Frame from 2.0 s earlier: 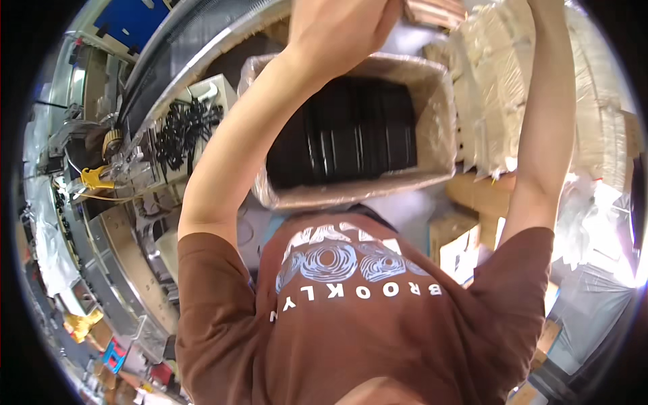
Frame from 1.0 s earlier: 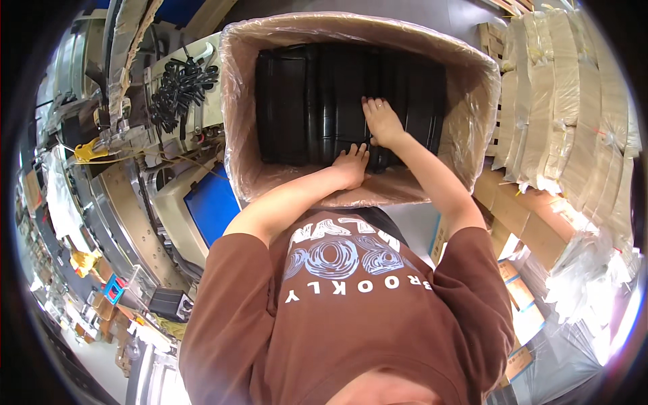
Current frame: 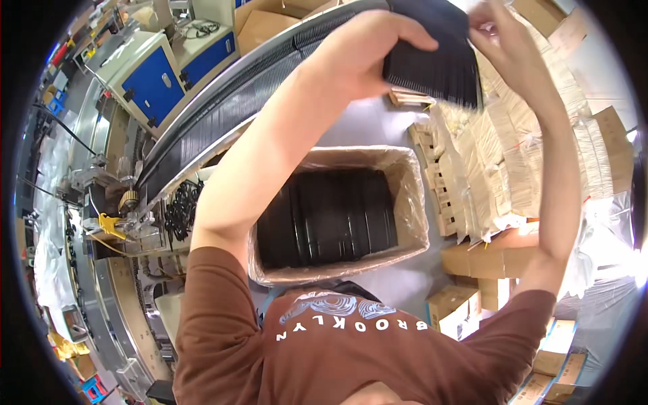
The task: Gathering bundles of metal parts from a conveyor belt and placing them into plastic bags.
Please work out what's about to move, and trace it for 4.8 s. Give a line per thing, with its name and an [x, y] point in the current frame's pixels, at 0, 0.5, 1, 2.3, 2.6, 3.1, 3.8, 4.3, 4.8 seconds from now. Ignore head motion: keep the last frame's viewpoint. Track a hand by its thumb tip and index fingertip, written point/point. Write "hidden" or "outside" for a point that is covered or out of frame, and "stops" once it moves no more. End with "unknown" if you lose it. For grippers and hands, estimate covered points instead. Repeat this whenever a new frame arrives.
fanned bundle of black straws: [433, 56] [396, 15] hidden hidden hidden hidden hidden hidden hidden
large bundle of black straws: hidden hidden [373, 54] [329, 247] [326, 247] hidden hidden hidden hidden
small bundle of black straws: hidden hidden hidden hidden hidden [344, 231] [297, 229] [306, 227] [366, 155]
left hand: [428, 56]/[433, 48] [375, 18]/[382, 14] [333, 109]/[320, 74] [308, 252]/[309, 245] [304, 252]/[303, 244] [344, 236]/[336, 228] [308, 226]/[312, 226] [319, 227]/[321, 225] [368, 174]/[370, 166]
right hand: [473, 29]/outside [390, 22]/[424, 4] [398, 13]/[422, 4] [349, 262]/[349, 243] [351, 248]/[350, 243] [353, 216]/[348, 208] [365, 260]/[356, 261] [337, 242]/[338, 238] [354, 176]/[381, 133]

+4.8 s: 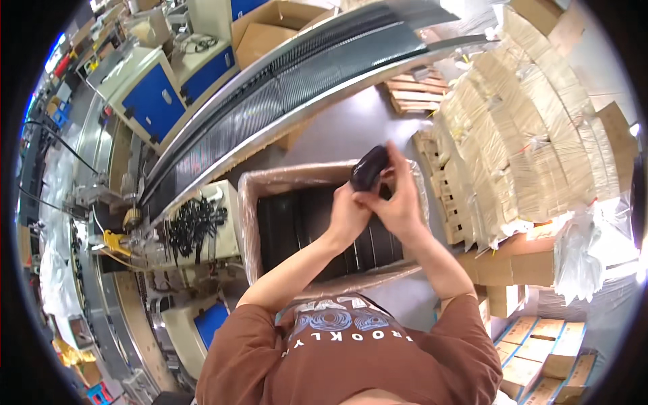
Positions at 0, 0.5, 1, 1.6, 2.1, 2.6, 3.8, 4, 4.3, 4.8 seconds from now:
small bundle of black straws: [370, 170] [432, 21] hidden hidden hidden hidden hidden hidden hidden hidden
left hand: [372, 189]/[374, 181] [332, 171]/[339, 157] [306, 380]/[299, 379] outside outside outside unknown
right hand: [357, 194]/[383, 148] [416, 19]/[432, 11] [289, 370]/[284, 369] outside outside outside unknown

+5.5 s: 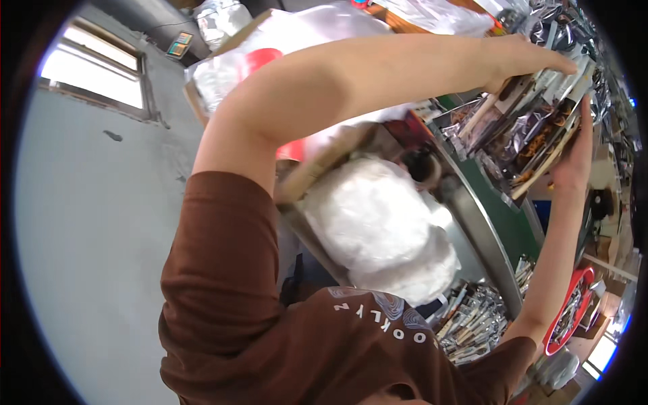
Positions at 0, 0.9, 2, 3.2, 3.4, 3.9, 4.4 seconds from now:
bundle of wrapped utensils: [532, 116] outside outside outside outside [533, 31] [568, 95]
left hand: [570, 75]/[559, 86] outside outside outside outside [539, 24]/[540, 35] [577, 92]/[574, 106]
right hand: [583, 98]/[561, 87] outside outside outside outside [533, 34]/[534, 36] [576, 103]/[572, 102]

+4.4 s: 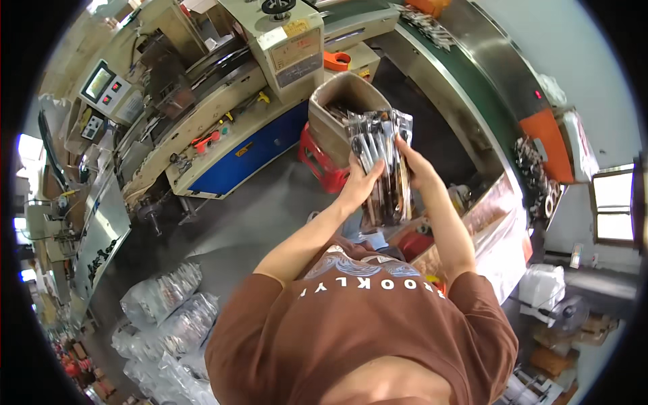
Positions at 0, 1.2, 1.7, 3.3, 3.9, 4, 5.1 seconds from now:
bundle of wrapped utensils: [382, 167] [346, 105] [346, 105] [346, 105] hidden hidden hidden
bundle of wrapped utensils: [427, 27] [427, 27] [450, 94] [411, 64] [347, 125] [347, 125] hidden
clear plastic bag of wrapped utensils: [344, 103] [344, 103] [344, 103] [344, 103] [347, 119] [347, 120] [383, 135]
left hand: [380, 163]/[359, 150] [377, 49]/[367, 40] [406, 32]/[403, 22] [414, 58]/[397, 70] [370, 142]/[370, 140] [376, 156]/[375, 156] [374, 142]/[373, 152]
right hand: [395, 140]/[383, 150] [483, 107]/[488, 113] [484, 101]/[489, 112] [407, 55]/[397, 63] [355, 111]/[332, 136] [355, 107]/[331, 132] [365, 148]/[367, 150]

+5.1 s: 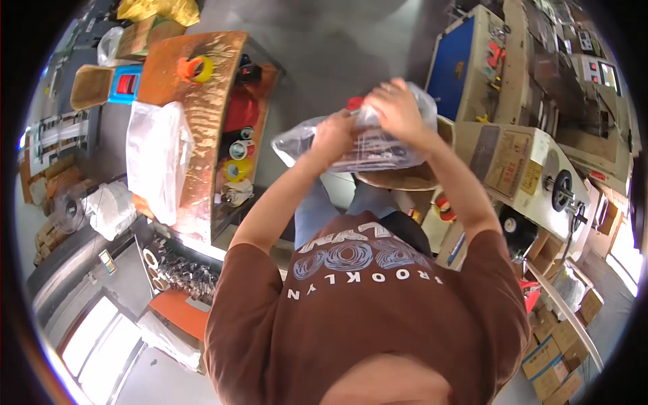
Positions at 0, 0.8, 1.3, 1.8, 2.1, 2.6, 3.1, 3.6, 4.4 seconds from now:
clear plastic bag of wrapped utensils: [364, 137] [103, 117] [147, 128] [126, 98] [169, 73] [180, 65] [171, 71] [180, 73] [153, 66]
orange tape dispenser with yellow tape: [195, 69] [195, 69] [195, 69] [203, 62] [116, 46] [132, 93] [214, 37] [202, 61] [202, 61]
left hand: [365, 129]/[358, 121] [85, 142]/[96, 140] [139, 139]/[145, 141] [125, 117]/[131, 119] [167, 80]/[173, 77] [169, 79]/[174, 75] [166, 91]/[169, 86] [162, 90]/[175, 94] [162, 91]/[143, 97]
right hand: [373, 107]/[370, 106] [142, 138]/[143, 87] [173, 130]/[172, 110] [214, 76]/[223, 65] [118, 40]/[124, 40] [134, 97]/[142, 90] [223, 39]/[226, 30] [174, 72]/[184, 47] [188, 52]/[195, 50]

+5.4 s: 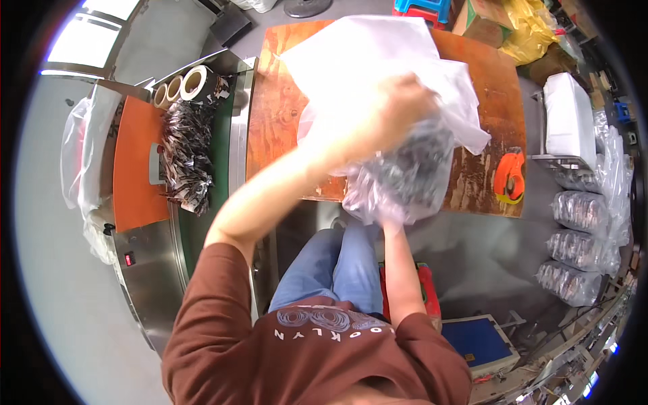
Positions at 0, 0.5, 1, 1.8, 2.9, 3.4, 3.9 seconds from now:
clear plastic bag of wrapped utensils: [405, 162] [430, 105] [428, 44] [413, 71] hidden hidden hidden
large translucent plastic bag: [375, 76] [375, 52] [403, 27] outside [122, 141] hidden hidden
empty clear plastic bag: hidden hidden hidden hidden [89, 163] [72, 212] [249, 360]
left hand: [409, 115]/[422, 103] [352, 95]/[320, 81] [363, 81]/[369, 64] [272, 82]/[286, 75] [131, 234]/[134, 230] [104, 255]/[105, 251] outside
right hand: [378, 188]/[389, 175] [428, 145]/[414, 134] [413, 72]/[416, 63] [426, 68]/[440, 60] [75, 143]/[71, 141] [90, 227]/[91, 226] [179, 331]/[178, 327]

